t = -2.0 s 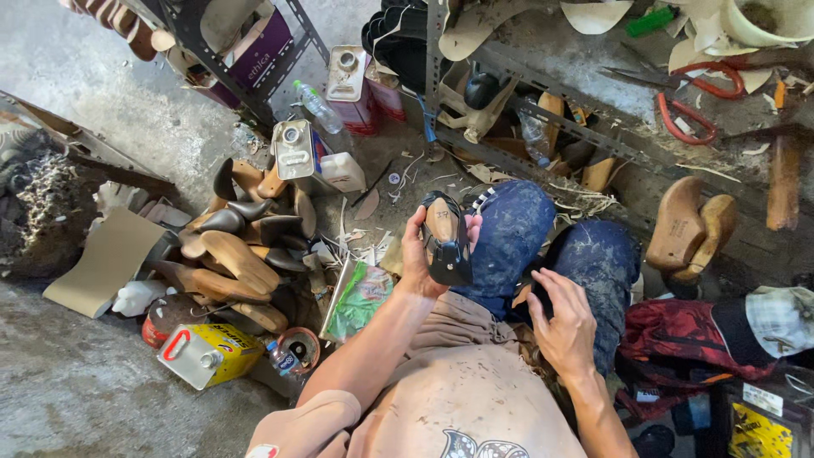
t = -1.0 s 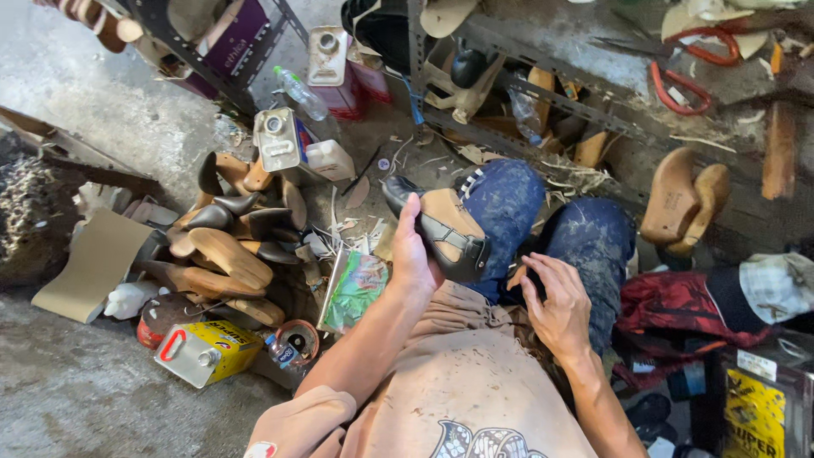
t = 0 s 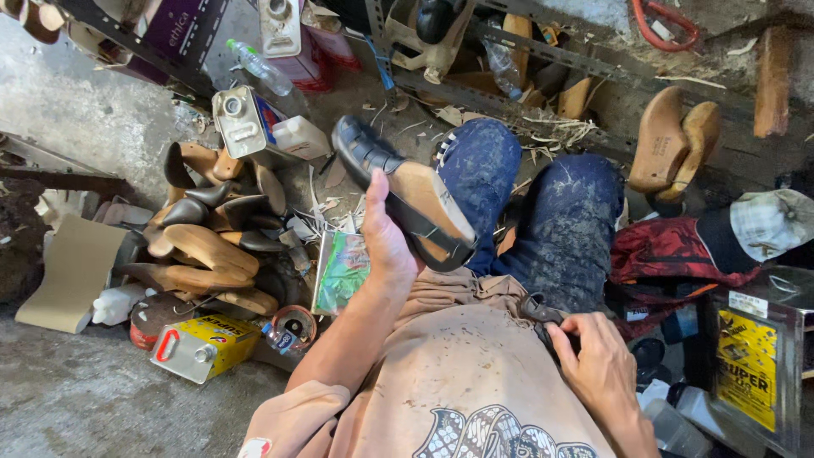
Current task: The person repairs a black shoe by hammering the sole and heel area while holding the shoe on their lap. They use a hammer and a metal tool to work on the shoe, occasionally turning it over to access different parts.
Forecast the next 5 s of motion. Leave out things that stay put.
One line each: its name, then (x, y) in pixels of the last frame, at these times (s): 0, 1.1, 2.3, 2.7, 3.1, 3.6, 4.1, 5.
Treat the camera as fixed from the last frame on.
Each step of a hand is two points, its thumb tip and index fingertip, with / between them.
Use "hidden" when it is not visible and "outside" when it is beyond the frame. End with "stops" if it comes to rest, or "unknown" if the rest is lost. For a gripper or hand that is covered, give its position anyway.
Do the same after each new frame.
black shoe on a wooden last: (404, 197) (430, 205) (485, 251) (468, 211) (459, 212) (500, 208) (528, 217) (513, 217)
metal pincers with black handles: (557, 331) (562, 325) (543, 299) (543, 299) (543, 299) (543, 299) (589, 337) (626, 294)
left hand: (378, 174)/(401, 162) (400, 166)/(473, 170) (475, 201)/(528, 241) (442, 182)/(471, 182) (436, 186)/(438, 172) (553, 289)/(571, 208) (533, 248)/(576, 172) (547, 226)/(579, 204)
right hand: (553, 330)/(569, 331) (561, 332)/(572, 320) (507, 305)/(534, 247) (504, 301)/(526, 243) (502, 291)/(521, 236) (570, 231)/(590, 193) (572, 349)/(566, 346) (607, 322)/(584, 303)

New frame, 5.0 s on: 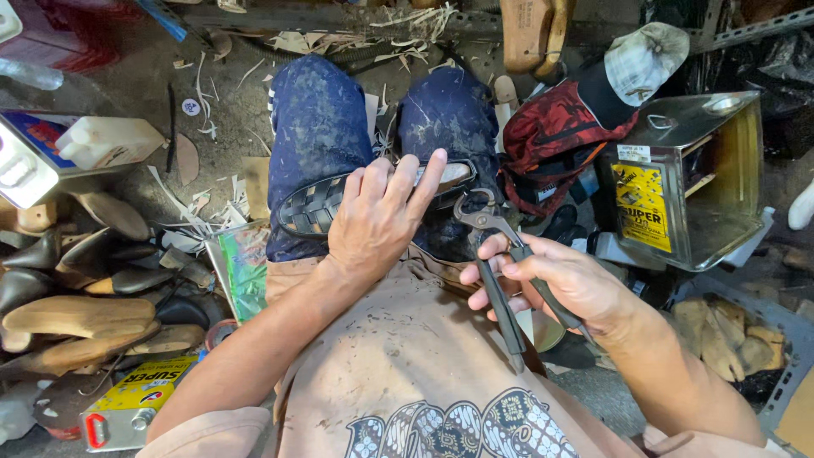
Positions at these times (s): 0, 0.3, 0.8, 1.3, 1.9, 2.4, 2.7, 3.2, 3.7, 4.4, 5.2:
black shoe on a wooden last: (375, 195) (373, 194) (383, 171) (382, 176) (410, 162) (400, 196) (403, 203) (397, 203) (399, 213) (393, 222) (412, 269)
metal pincers with black handles: (509, 270) (512, 259) (504, 226) outside (553, 218) (475, 251) (480, 250) (484, 241) (496, 237) (500, 237) (481, 257)
left hand: (417, 189)/(441, 154) (414, 187)/(442, 155) (417, 202)/(428, 108) (421, 201)/(431, 101) (410, 200)/(385, 124) (403, 198)/(374, 146) (416, 160)/(393, 146) (376, 148)/(373, 144) (424, 159)/(419, 115) (411, 138)/(421, 126) (424, 288)/(384, 247)
right hand: (507, 271)/(482, 256) (508, 267)/(492, 255) (497, 256)/(490, 252) outside (541, 240)/(544, 194) (463, 244)/(451, 226) (461, 247)/(449, 233) (464, 242)/(451, 229) (467, 242)/(454, 229) (470, 241)/(457, 234) (470, 256)/(461, 239)

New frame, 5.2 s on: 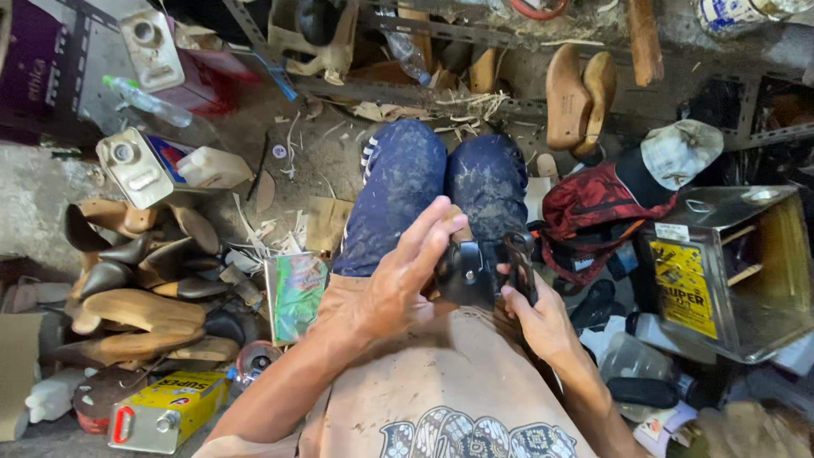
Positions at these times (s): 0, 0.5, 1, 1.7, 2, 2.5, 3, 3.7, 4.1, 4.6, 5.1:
black shoe on a wooden last: (464, 261) (412, 200) (414, 205) (423, 215) (418, 216) (407, 209) (403, 205) (402, 206) (415, 208) (423, 206) (422, 211)
metal pincers with black handles: (521, 274) (507, 272) (451, 286) (459, 306) (452, 299) (445, 274) (439, 270) (432, 271) (428, 273) (437, 266) (429, 278)
left hand: (470, 287)/(448, 230) (420, 220)/(388, 148) (383, 147)/(392, 117) (383, 164)/(419, 154) (379, 164)/(416, 162) (362, 150)/(402, 157) (353, 143)/(393, 152) (387, 220)/(389, 182) (383, 220)/(396, 183) (389, 219)/(401, 191) (389, 227)/(401, 199)
right hand: (508, 288)/(501, 272) (496, 285)/(486, 277) (443, 286)/(409, 272) (464, 307)/(426, 306) (452, 310)/(453, 323) (441, 281)/(434, 284) (432, 273)/(434, 266) (435, 280)/(432, 264) (431, 271)/(417, 263) (439, 271)/(444, 265) (437, 278)/(441, 268)

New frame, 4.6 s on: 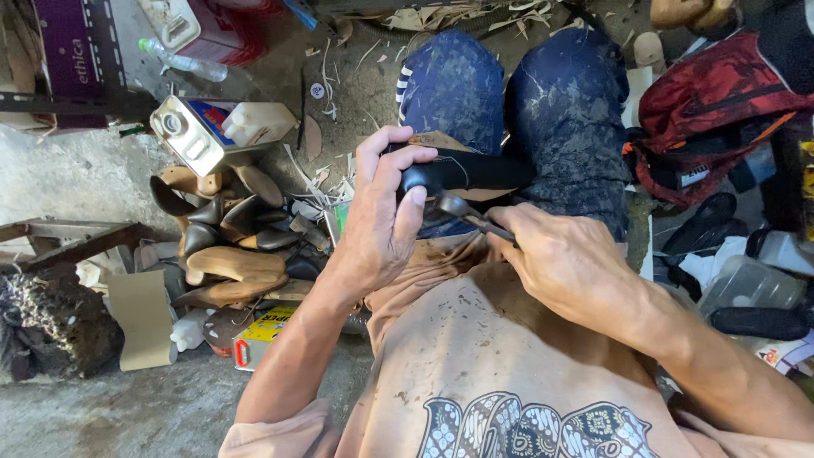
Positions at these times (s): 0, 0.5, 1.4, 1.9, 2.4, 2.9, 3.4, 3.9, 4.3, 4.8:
black shoe on a wooden last: (460, 170) (460, 175) (455, 164) (436, 165) (528, 146) (519, 133) (502, 137) (495, 156) (472, 190) (527, 243)
metal pincers with black handles: (490, 226) (481, 238) (466, 228) (517, 245) (582, 274) (582, 274) (582, 274) (582, 274) (582, 274) (592, 272)
hammer with a wooden handle: hidden hidden hidden hidden outside (676, 83) (575, 183) (692, 30) outside outside
left hand: (419, 192)/(432, 153) (420, 201)/(434, 162) (410, 194)/(414, 157) (397, 192)/(387, 159) (463, 140)/(457, 104) (451, 132)/(467, 112) (411, 135)/(456, 112) (435, 166)/(450, 134) (459, 226)/(415, 154) (530, 276)/(520, 199)
right hand: (489, 241)/(496, 231) (488, 246)/(493, 232) (467, 238)/(466, 228) (530, 268)/(530, 240) outside (642, 84)/(659, 100) (570, 199)/(554, 177) (637, 24)/outside outside (588, 264)/(607, 261)

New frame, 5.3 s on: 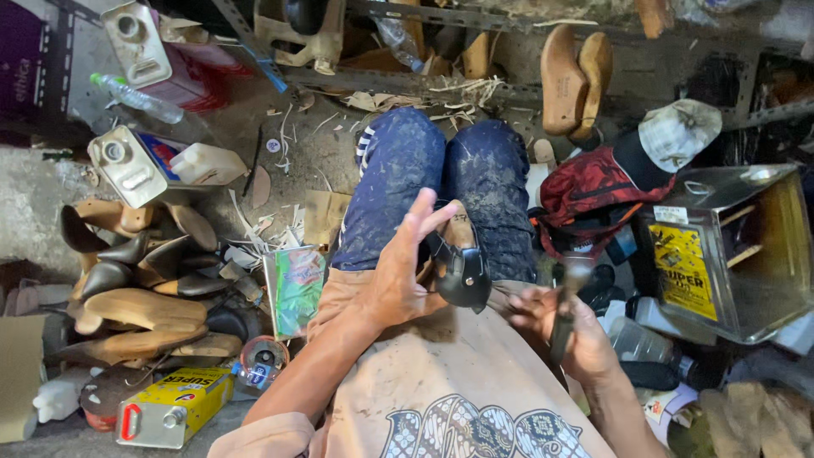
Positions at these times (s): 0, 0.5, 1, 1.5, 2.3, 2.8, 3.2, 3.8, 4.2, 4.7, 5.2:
black shoe on a wooden last: (458, 261) (402, 194) (403, 188) (397, 185) (422, 195) (419, 193) (422, 198) (414, 202) (409, 207) (407, 195) (414, 189)
metal pincers with black handles: (566, 312) (517, 271) (448, 238) (456, 204) (494, 253) (494, 238) (490, 232) (490, 234) (487, 255) (464, 263) (467, 219)
left hand: (465, 288)/(428, 210) (405, 197)/(382, 150) (382, 197)/(389, 154) (378, 191)/(394, 158) (410, 212)/(429, 176) (408, 210)/(431, 170) (411, 210)/(439, 176) (412, 214)/(429, 185) (409, 217)/(428, 189) (392, 202)/(408, 173) (397, 196)/(413, 170)
right hand: (560, 300)/(539, 308) (514, 286)/(485, 262) (444, 250)/(444, 257) (459, 223)/(452, 235) (529, 268)/(518, 243) (526, 257)/(492, 207) (557, 221)/(526, 213) (526, 254)/(507, 219) (518, 273)/(508, 236) (464, 276)/(479, 262) (470, 239)/(466, 238)

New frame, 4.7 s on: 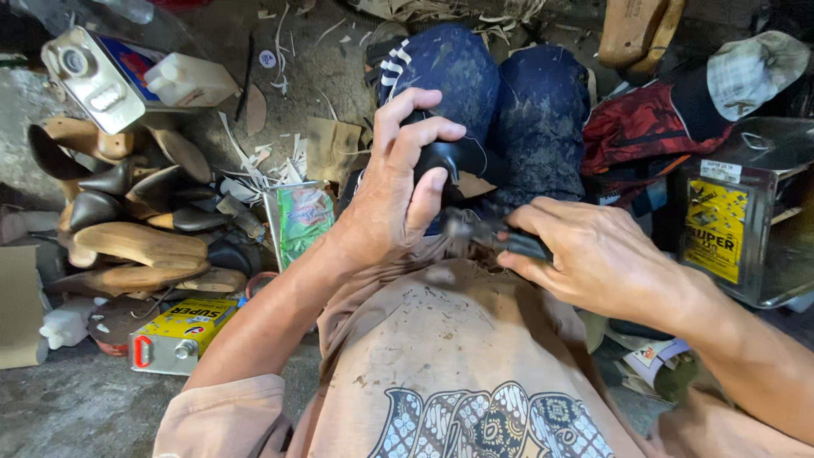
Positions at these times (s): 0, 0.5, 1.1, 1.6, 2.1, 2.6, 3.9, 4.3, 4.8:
black shoe on a wooden last: (455, 163) (467, 155) (466, 158) (466, 167) (467, 162) (470, 164) (480, 160) (486, 160) (473, 155)
metal pincers with black handles: (509, 240) (528, 185) (537, 202) (517, 228) (534, 211) (514, 229) (511, 220) (505, 225) (561, 281)
left hand: (438, 173)/(457, 131) (446, 167)/(464, 127) (463, 176)/(479, 139) (460, 181)/(481, 152) (462, 182)/(480, 150) (465, 180)/(481, 155) (453, 173)/(462, 142) (458, 184)/(467, 155) (487, 165)/(470, 89)
right hand: (506, 253)/(524, 237) (520, 213)/(513, 209) (570, 217)/(555, 184) (530, 255)/(540, 225) (549, 236)/(539, 195) (511, 249)/(516, 215) (482, 233)/(492, 218) (463, 243)/(480, 254) (707, 9)/outside

